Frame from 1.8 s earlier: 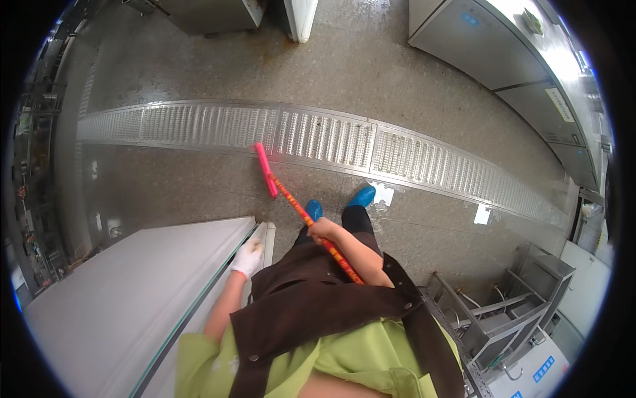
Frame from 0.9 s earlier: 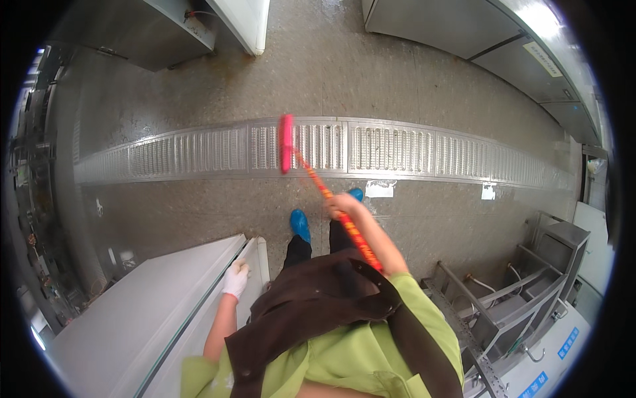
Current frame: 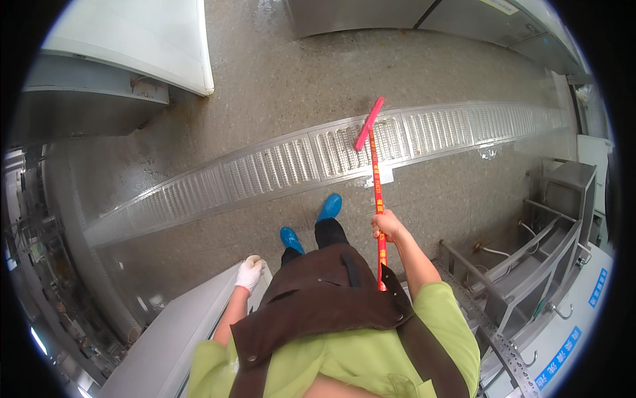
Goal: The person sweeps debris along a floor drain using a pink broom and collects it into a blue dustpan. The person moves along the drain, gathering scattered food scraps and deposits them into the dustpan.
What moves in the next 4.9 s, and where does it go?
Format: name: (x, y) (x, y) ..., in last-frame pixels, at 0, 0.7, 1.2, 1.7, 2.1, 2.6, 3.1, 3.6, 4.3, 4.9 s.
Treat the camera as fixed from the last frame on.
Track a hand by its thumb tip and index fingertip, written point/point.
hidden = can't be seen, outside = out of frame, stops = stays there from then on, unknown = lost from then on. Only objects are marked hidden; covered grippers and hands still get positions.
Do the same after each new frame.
pink broom with red handle: (378, 186) (349, 198) (220, 162) (318, 141) (344, 130) (263, 54) (256, 15) (289, 89) (320, 93) (384, 76)
left hand: (260, 262)/(260, 258) (254, 236)/(255, 228) (217, 222)/(224, 219) (185, 220)/(189, 221) (193, 179)/(194, 178) (180, 126)/(182, 128) (153, 115)/(155, 119) (170, 88)/(173, 88) (208, 65)/(209, 65) (243, 33)/(246, 34)
right hand: (373, 221)/(376, 221) (353, 233)/(360, 232) (224, 178)/(226, 180) (322, 160)/(325, 163) (341, 156)/(344, 158) (265, 75)/(267, 75) (256, 19)/(254, 22) (271, 111)/(274, 115) (301, 113)/(303, 117) (368, 86)/(370, 89)

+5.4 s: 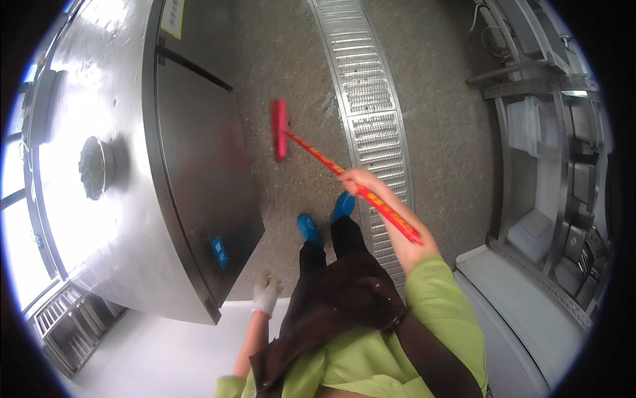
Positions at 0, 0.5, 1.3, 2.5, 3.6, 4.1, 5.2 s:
pink broom with red handle: (332, 166) (422, 218) (384, 162) (356, 203) (356, 196) (369, 138) (396, 80)
left hand: (274, 278)/(271, 271) (391, 231)/(385, 223) (344, 228)/(342, 211) (316, 213)/(317, 210) (247, 278)/(246, 273) (251, 241)/(251, 234) (320, 170)/(316, 169)
right hand: (339, 179)/(348, 182) (424, 255)/(428, 258) (344, 168)/(347, 175) (323, 194)/(325, 202) (363, 262)/(363, 271) (382, 205)/(381, 217) (414, 115)/(411, 133)

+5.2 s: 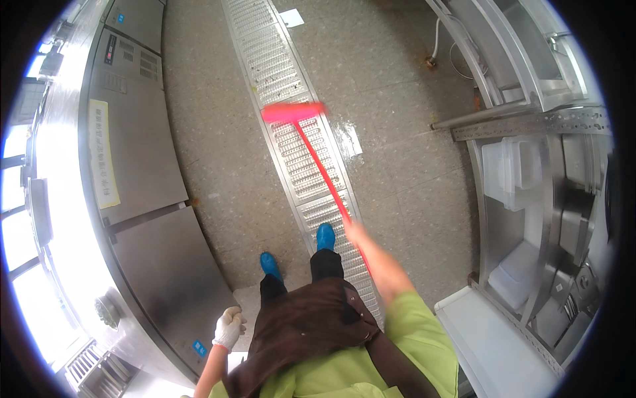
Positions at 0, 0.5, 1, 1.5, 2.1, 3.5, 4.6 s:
pink broom with red handle: (326, 178) (339, 190) (293, 92) (268, 68) (338, 61) (242, 135) (200, 100)
left hand: (239, 316)/(241, 310) (236, 315)/(238, 311) (196, 256)/(199, 252) (212, 213)/(218, 214) (273, 125)/(266, 139) (288, 277)/(286, 281) (344, 163)/(350, 168)
right hand: (345, 219)/(347, 233) (371, 251)/(376, 260) (312, 131)/(322, 144) (276, 89)/(279, 102) (319, 95)/(318, 103) (261, 139)/(264, 127) (213, 97)/(213, 90)

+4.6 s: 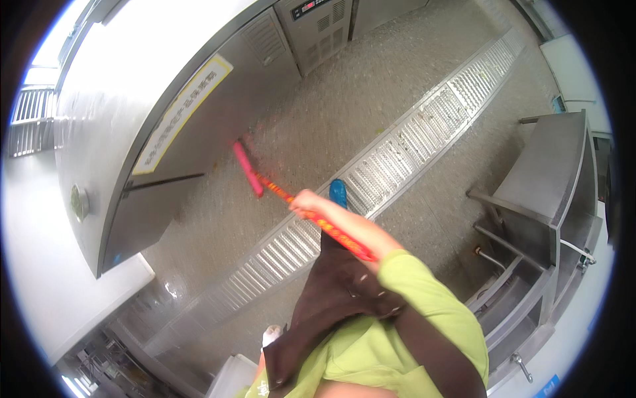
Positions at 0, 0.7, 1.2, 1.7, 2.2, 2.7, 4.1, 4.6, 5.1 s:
pink broom with red handle: (285, 196) (407, 135) (454, 156) (425, 195) (465, 179) (485, 162) (482, 107) (447, 70) (517, 105)
left hand: (277, 327)/(278, 327) (281, 263)/(283, 262) (323, 280)/(319, 278) (366, 238)/(364, 237) (365, 256)/(360, 255) (372, 250)/(367, 249) (388, 218)/(386, 220) (443, 196)/(439, 201) (466, 128)/(460, 131)
right hand: (292, 210)/(298, 210) (415, 155)/(421, 155) (458, 174)/(460, 174) (439, 218)/(439, 216) (474, 208)/(470, 201) (487, 186)/(483, 180) (487, 125)/(484, 122) (446, 76)/(451, 78) (524, 122)/(519, 118)

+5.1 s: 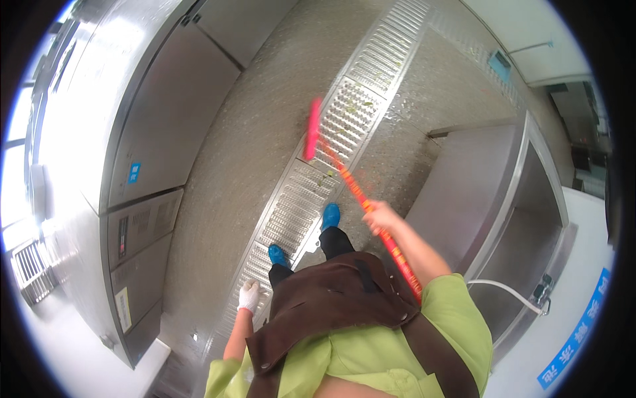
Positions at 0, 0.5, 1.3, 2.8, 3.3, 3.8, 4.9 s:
pink broom with red handle: (356, 190) (384, 186) (351, 183) (390, 68) (389, 153) (365, 66) (358, 58)
left hand: (256, 282)/(257, 280) (249, 280)/(249, 278) (245, 278)/(246, 276) (292, 85)/(292, 89) (384, 85)/(373, 95) (346, 29)/(344, 29) outside/(331, 9)
right hand: (364, 217)/(361, 207) (392, 213)/(388, 205) (360, 214)/(358, 203) (391, 83)/(393, 85) (357, 169)/(358, 173) (344, 64)/(345, 66) (334, 47)/(334, 50)

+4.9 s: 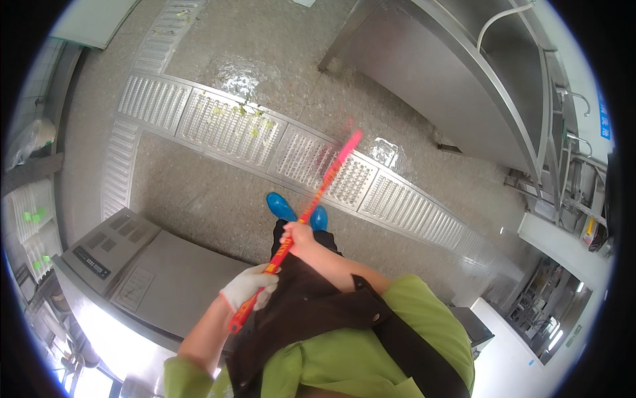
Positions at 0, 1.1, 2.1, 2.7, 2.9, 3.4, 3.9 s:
pink broom with red handle: (308, 213) (272, 108) (288, 199) (269, 93) (268, 126) (239, 66) (210, 67)
left hand: (273, 281)/(277, 274) (226, 129)/(230, 135) (302, 290)/(302, 285) (340, 262)/(338, 260) (312, 255)/(309, 251) (379, 250)/(376, 249) (279, 259)/(278, 256)
right hand: (281, 226)/(286, 226) (258, 124)/(263, 124) (305, 195)/(307, 191) (308, 98)/(308, 94) (291, 118)/(294, 114) (263, 71)/(264, 67) (227, 70)/(229, 66)

